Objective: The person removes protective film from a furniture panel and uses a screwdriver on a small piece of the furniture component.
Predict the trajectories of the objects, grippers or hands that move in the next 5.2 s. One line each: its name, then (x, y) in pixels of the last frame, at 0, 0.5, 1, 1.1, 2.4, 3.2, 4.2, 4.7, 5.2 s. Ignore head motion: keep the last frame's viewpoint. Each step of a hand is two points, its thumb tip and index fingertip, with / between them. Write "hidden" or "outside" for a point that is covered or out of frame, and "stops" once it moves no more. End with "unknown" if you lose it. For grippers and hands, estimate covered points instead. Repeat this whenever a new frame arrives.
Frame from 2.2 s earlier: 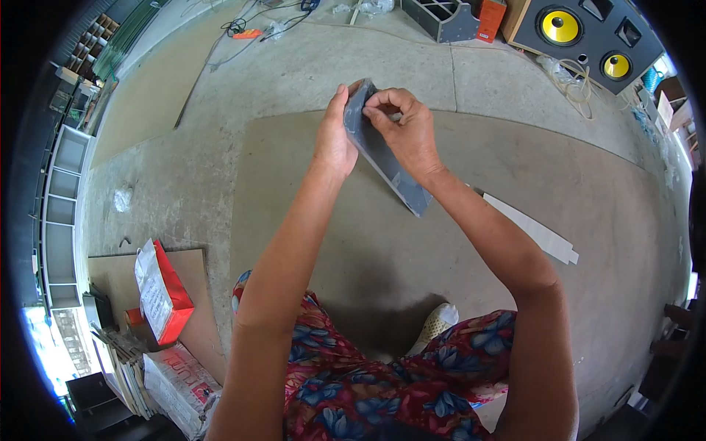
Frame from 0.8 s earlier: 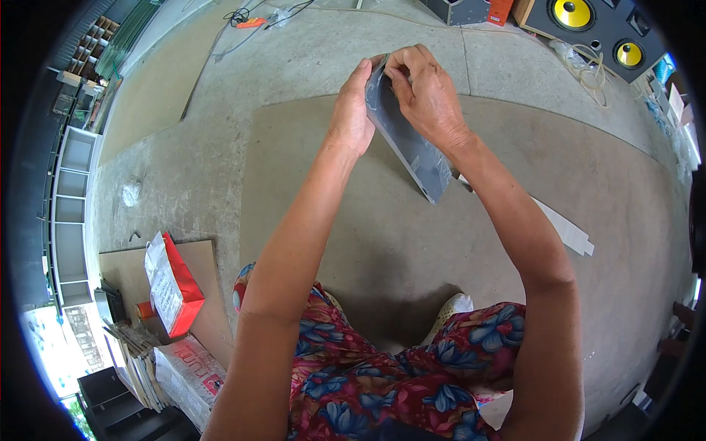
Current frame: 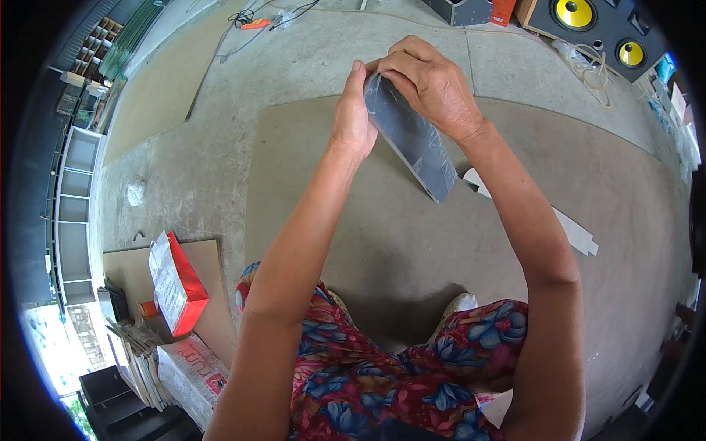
long gray furniture panel: (409, 138) (404, 145) (394, 134) (397, 132) (405, 134) (400, 135) (421, 143) (422, 136) (400, 131)
clear protective film strips: hidden hidden hidden hidden (400, 110) (495, 188) hidden hidden hidden
left hand: (355, 61)/(388, 63) (344, 62)/(376, 60) (330, 66)/(363, 64) (335, 65)/(369, 64) (348, 65)/(380, 64) (330, 70)/(367, 72) (375, 65)/(409, 68) (373, 66)/(409, 71) (348, 65)/(383, 67)
right hand: (391, 74)/(387, 67) (372, 87)/(374, 83) (390, 116)/(399, 112) (388, 104)/(397, 97) (392, 86)/(395, 94) (512, 184)/(510, 186) (415, 94)/(420, 88) (474, 82)/(475, 84) (453, 178)/(454, 180)

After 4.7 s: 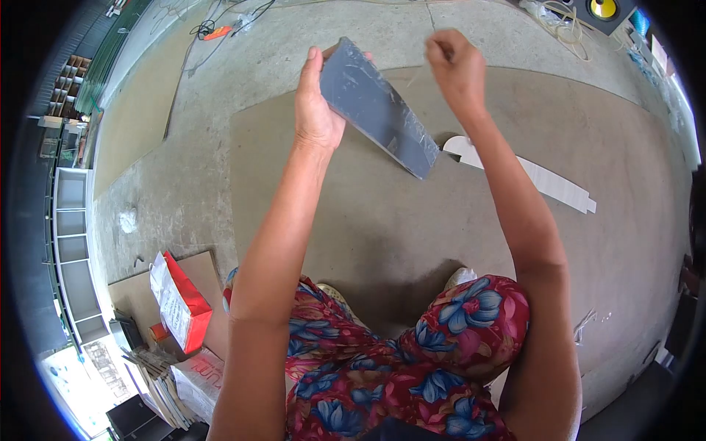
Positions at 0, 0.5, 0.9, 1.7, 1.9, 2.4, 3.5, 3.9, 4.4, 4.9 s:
long gray furniture panel: (378, 110) (363, 111) (371, 105) (377, 103) (376, 103) (373, 102) (296, 88) (336, 99) (361, 100) (360, 100)
clear protective film strips: hidden hidden (411, 141) (418, 138) (415, 134) (415, 142) (536, 139) (488, 109) (405, 114) (385, 108)
left hand: (312, 49)/(354, 47) (290, 54)/(330, 49) (304, 46)/(344, 43) (323, 40)/(363, 39) (319, 40)/(360, 39) (313, 41)/(355, 39) (132, 81)/(180, 38) (243, 39)/(300, 30) (292, 37)/(342, 35) (299, 37)/(345, 36)
right hand: (429, 46)/(431, 47) (431, 151)/(432, 153) (400, 121)/(405, 120) (418, 123)/(420, 123) (418, 122)/(421, 123) (414, 117)/(414, 123) (548, 165)/(546, 169) (504, 94)/(503, 87) (390, 83)/(394, 89) (384, 91)/(385, 89)

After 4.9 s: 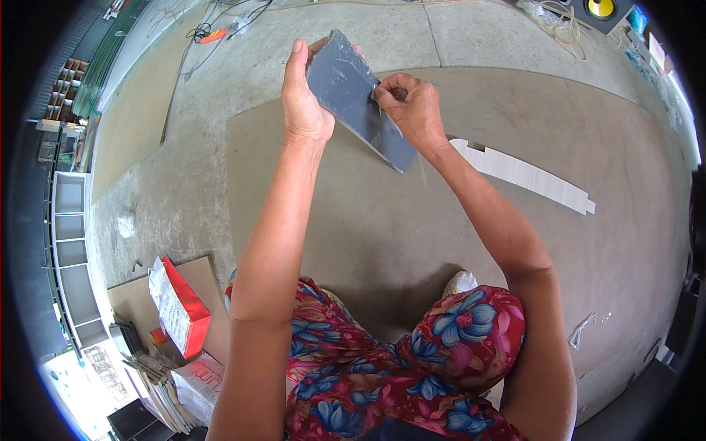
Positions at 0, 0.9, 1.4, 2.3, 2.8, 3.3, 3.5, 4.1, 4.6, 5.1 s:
long gray furniture panel: (359, 105) (329, 102) (253, 77) (370, 71) (357, 105) (320, 116) (325, 102) (330, 104) (312, 94) (320, 97)
clear protective film strips: (384, 112) (409, 123) (476, 129) (509, 83) (378, 79) (323, 127) (279, 112) (282, 145) (302, 130) (297, 128)
left hand: (295, 41)/(343, 40) (213, 63)/(272, 39) (103, 121)/(146, 58) (249, 132)/(267, 126) (315, 60)/(334, 52) (271, 81)/(281, 68) stops
right hand: (382, 95)/(383, 93) (447, 88)/(445, 93) (500, 96)/(492, 93) (451, 18)/(454, 18) (339, 63)/(327, 45) (297, 91)/(295, 67) (283, 119)/(286, 100) (276, 109)/(278, 100) (316, 96)/(314, 101) (292, 112)/(295, 103)

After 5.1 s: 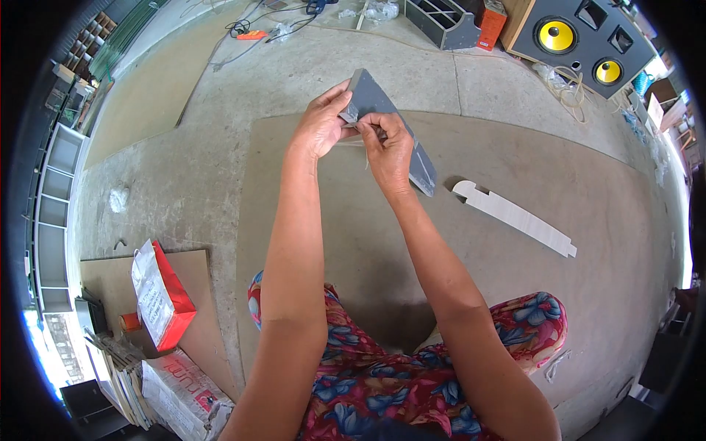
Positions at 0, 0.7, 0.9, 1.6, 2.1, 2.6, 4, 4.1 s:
long gray furniture panel: (388, 121) (387, 115) (387, 111) (386, 108) (385, 104) stops
clear protective film strips: (364, 141) (366, 138) (369, 141) (380, 159) (378, 153) (389, 152) (390, 174) (380, 166)
right hand: (363, 127)/(367, 120) (365, 122)/(368, 119) (369, 117)/(371, 118) (366, 121)/(369, 118) (375, 112)/(379, 112) (375, 116)/(384, 107) (363, 118)/(370, 106) (364, 117)/(369, 109)

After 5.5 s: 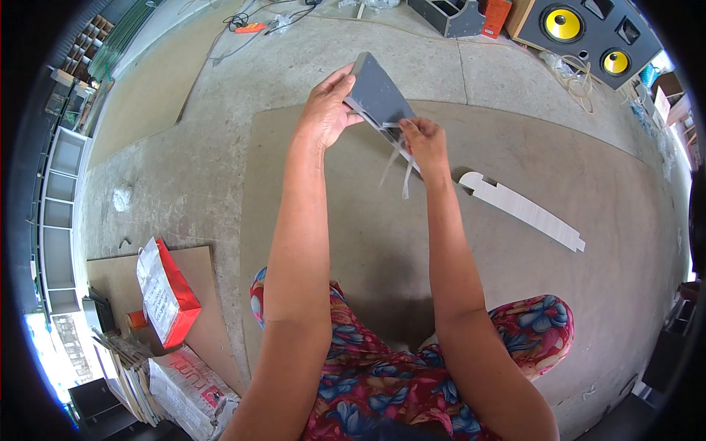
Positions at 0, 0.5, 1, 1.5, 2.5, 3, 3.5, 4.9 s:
long gray furniture panel: (385, 108) (388, 119) (303, 95) (351, 108) (356, 105) (360, 109) (359, 107) (336, 159)
clear protective film strips: (399, 152) (414, 159) (485, 175) (418, 192) (439, 205) (420, 150) (431, 185) (423, 188)
left hand: (351, 73)/(354, 68) (362, 83)/(345, 77) (256, 65)/(250, 61) (302, 66)/(296, 59) (305, 64)/(295, 55) (314, 66)/(308, 51) (321, 67)/(312, 54) (266, 126)/(269, 115)
right hand: (403, 122)/(401, 129) (446, 134)/(443, 134) (513, 156)/(507, 160) (408, 153)/(411, 159) (457, 175)/(454, 184) (406, 138)/(414, 124) (385, 152)/(393, 143) (430, 163)/(432, 164)

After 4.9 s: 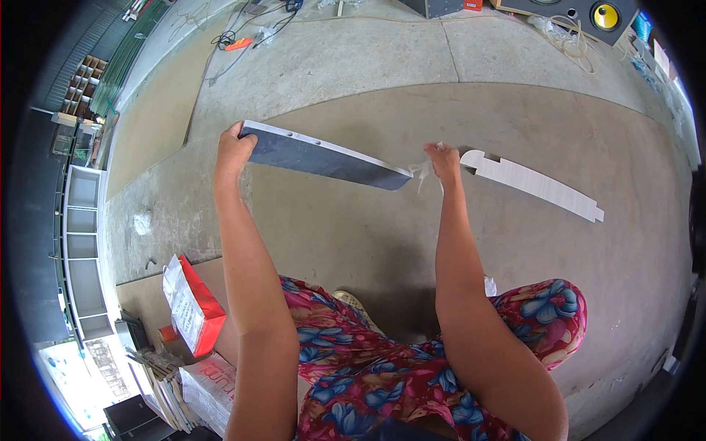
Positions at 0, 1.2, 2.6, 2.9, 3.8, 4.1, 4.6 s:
long gray furniture panel: (323, 158) (397, 125) (389, 122) (393, 120) (375, 132) (357, 124) (333, 149)
clear protective film strips: (422, 173) (388, 158) (345, 173) (344, 171) (395, 167) (402, 139) (370, 171)
left hand: (251, 138)/(254, 127) (314, 136)/(289, 121) (349, 162)/(333, 110) (349, 160)/(333, 107) (292, 193)/(277, 153) (303, 142)/(263, 107) (293, 126)/(286, 124)
right hand: (425, 147)/(428, 147) (404, 125)/(410, 142) (331, 135)/(350, 139) (334, 134)/(350, 138) (411, 117)/(418, 133) (372, 117)/(382, 132) (346, 144)/(355, 141)

